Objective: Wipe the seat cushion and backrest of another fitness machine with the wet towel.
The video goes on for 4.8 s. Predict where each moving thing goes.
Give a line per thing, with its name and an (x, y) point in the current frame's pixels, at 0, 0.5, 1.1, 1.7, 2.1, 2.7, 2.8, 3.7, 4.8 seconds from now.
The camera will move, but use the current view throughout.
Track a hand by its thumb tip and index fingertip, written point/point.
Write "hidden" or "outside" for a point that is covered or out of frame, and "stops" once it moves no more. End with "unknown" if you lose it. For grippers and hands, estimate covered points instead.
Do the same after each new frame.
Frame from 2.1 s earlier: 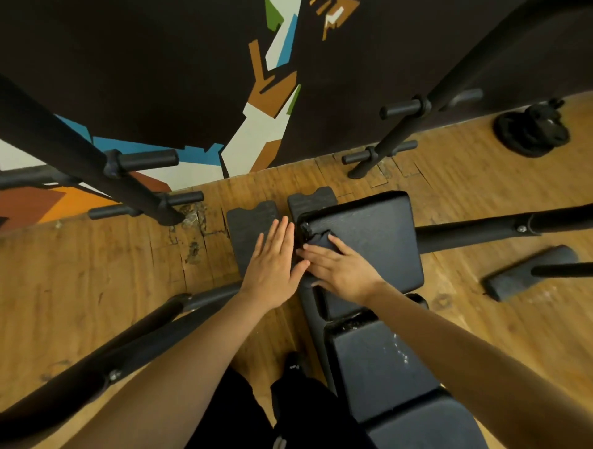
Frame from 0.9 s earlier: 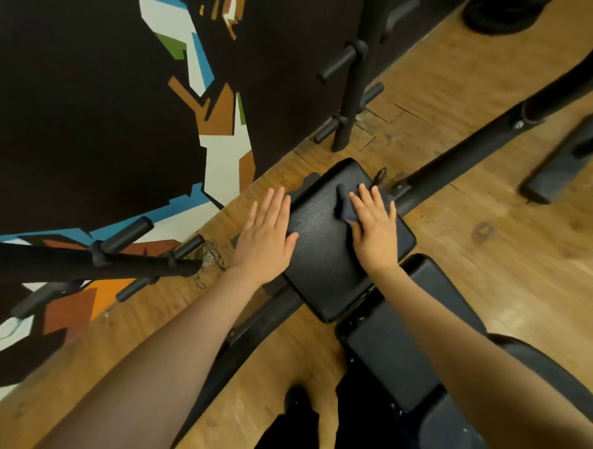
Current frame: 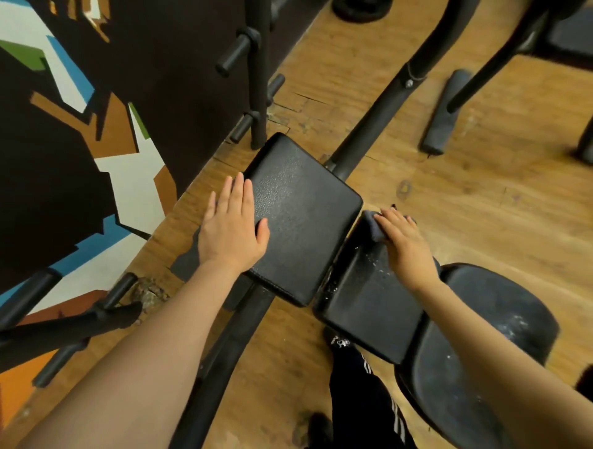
small dark grey towel: (374, 226) (354, 263) (342, 283) (340, 292) (363, 264) (368, 262) (369, 262) (345, 296) (372, 247)
left hand: (263, 216)/(244, 175) (281, 225)/(266, 182) (296, 239)/(291, 200) (295, 242)/(292, 205) (294, 245)/(286, 215) (294, 247)/(287, 218) (294, 245)/(287, 217) stops
right hand: (388, 239)/(375, 217) (330, 302)/(333, 285) (317, 319)/(315, 311) (319, 327)/(314, 314) (334, 282)/(332, 268) (374, 270)/(373, 239) (362, 276)/(376, 247) (341, 312)/(346, 285) (358, 256)/(379, 236)

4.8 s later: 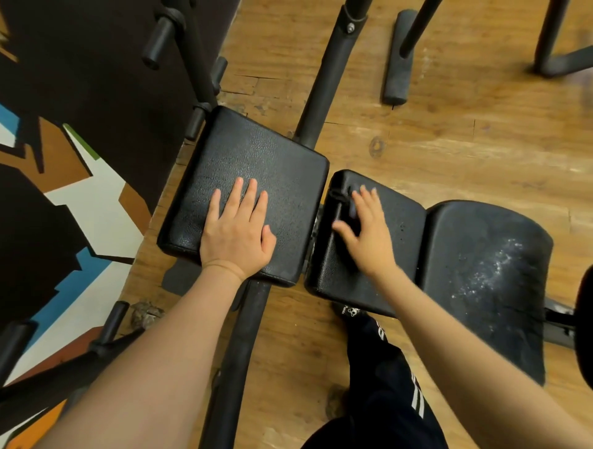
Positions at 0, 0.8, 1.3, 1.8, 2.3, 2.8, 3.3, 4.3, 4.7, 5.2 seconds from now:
small dark grey towel: (349, 206) (350, 268) (349, 246) (340, 279) (377, 183) (365, 248) (367, 266) (387, 234) (390, 281) (409, 208)
right hand: (337, 219)/(354, 192) (349, 286)/(351, 258) (349, 266)/(352, 238) (345, 297)/(342, 265) (381, 195)/(380, 170) (372, 267)/(363, 239) (370, 286)/(368, 256) (392, 255)/(387, 227) (390, 296)/(392, 271) (410, 221)/(414, 201)

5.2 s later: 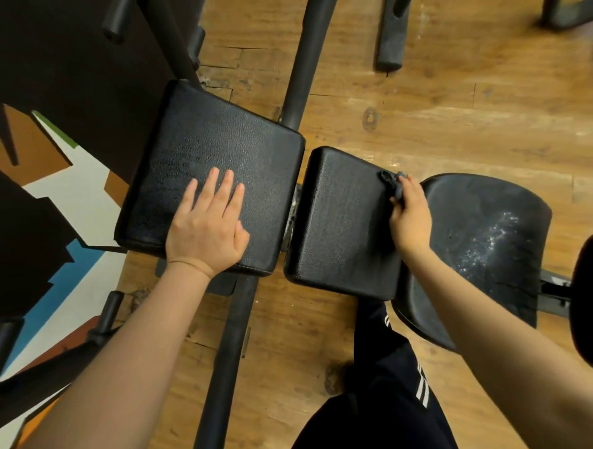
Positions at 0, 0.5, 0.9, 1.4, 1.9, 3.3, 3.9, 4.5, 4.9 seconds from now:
small dark grey towel: (396, 185) (393, 236) (369, 172) (392, 183) (397, 188) (395, 218) (379, 225) (387, 235) (338, 248)
right hand: (397, 199)/(401, 177) (392, 251)/(396, 226) (363, 176)/(379, 161) (388, 192)/(401, 172) (394, 200)/(400, 176) (387, 227)/(400, 211) (372, 237)/(384, 217) (383, 249)/(392, 227) (340, 265)/(339, 238)

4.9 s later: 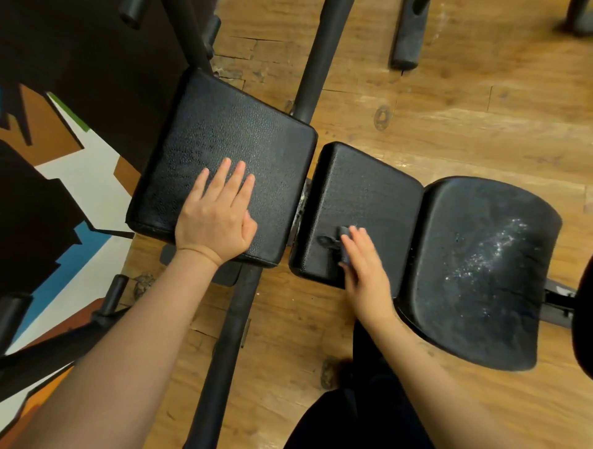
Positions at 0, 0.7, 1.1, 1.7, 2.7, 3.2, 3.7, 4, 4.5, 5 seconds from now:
small dark grey towel: (344, 244) (352, 248) (302, 247) (324, 222) (311, 199) (348, 144) (387, 160) (367, 154) (371, 155) (417, 179)
right hand: (345, 261)/(345, 234) (356, 258)/(352, 235) (306, 262)/(301, 235) (323, 231)/(326, 208) (313, 213)/(309, 202) (339, 142)/(342, 137) (378, 160)/(377, 153) (357, 158)/(356, 148) (360, 157)/(361, 150) (409, 187)/(407, 175)

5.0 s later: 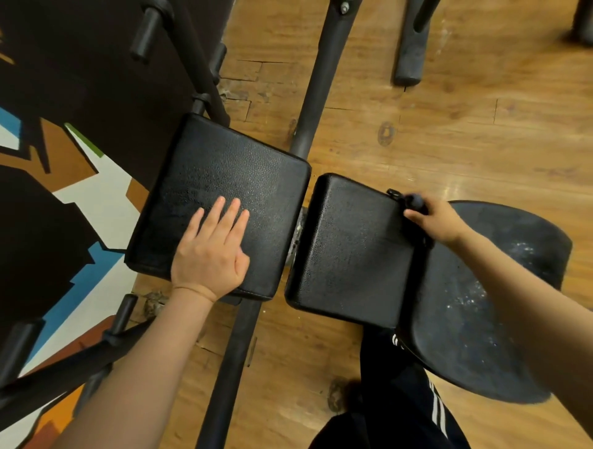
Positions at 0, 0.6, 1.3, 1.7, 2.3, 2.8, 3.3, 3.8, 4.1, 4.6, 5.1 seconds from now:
small dark grey towel: (414, 206) (398, 199) (423, 224) (423, 262) (415, 259) (367, 283) (297, 291) (313, 317) (331, 309) (362, 313) (326, 308)
right hand: (406, 214)/(404, 201) (390, 206)/(390, 194) (415, 229)/(421, 212) (414, 264)/(416, 260) (408, 264)/(418, 249) (365, 298)/(369, 268) (316, 305)/(292, 284) (326, 317)/(305, 300) (350, 324)/(332, 291) (366, 329)/(364, 297) (328, 322)/(326, 295)

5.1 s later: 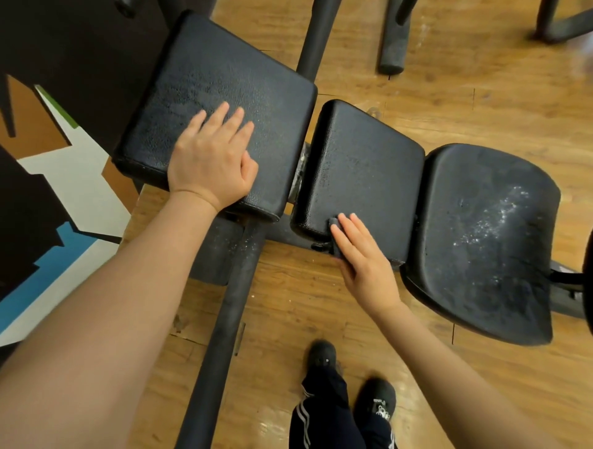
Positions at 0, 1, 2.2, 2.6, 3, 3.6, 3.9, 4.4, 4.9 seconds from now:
small dark grey towel: (335, 236) (356, 252) (369, 192) (314, 200) (351, 141) (352, 118) (364, 205) (437, 164) (418, 266)
left hand: (244, 150)/(243, 123) (243, 150)/(242, 124) (244, 152)/(242, 130) (245, 153)/(242, 131) (244, 155)/(242, 134) (242, 154)/(240, 136) (239, 153)/(233, 126) (370, 216)/(357, 183) (372, 218)/(360, 187)
right hand: (337, 252)/(335, 221) (364, 260)/(355, 236) (362, 202)/(368, 175) (310, 217)/(312, 188) (342, 148)/(355, 126) (344, 124)/(357, 99) (370, 222)/(360, 192) (448, 168)/(433, 150) (423, 285)/(408, 263)

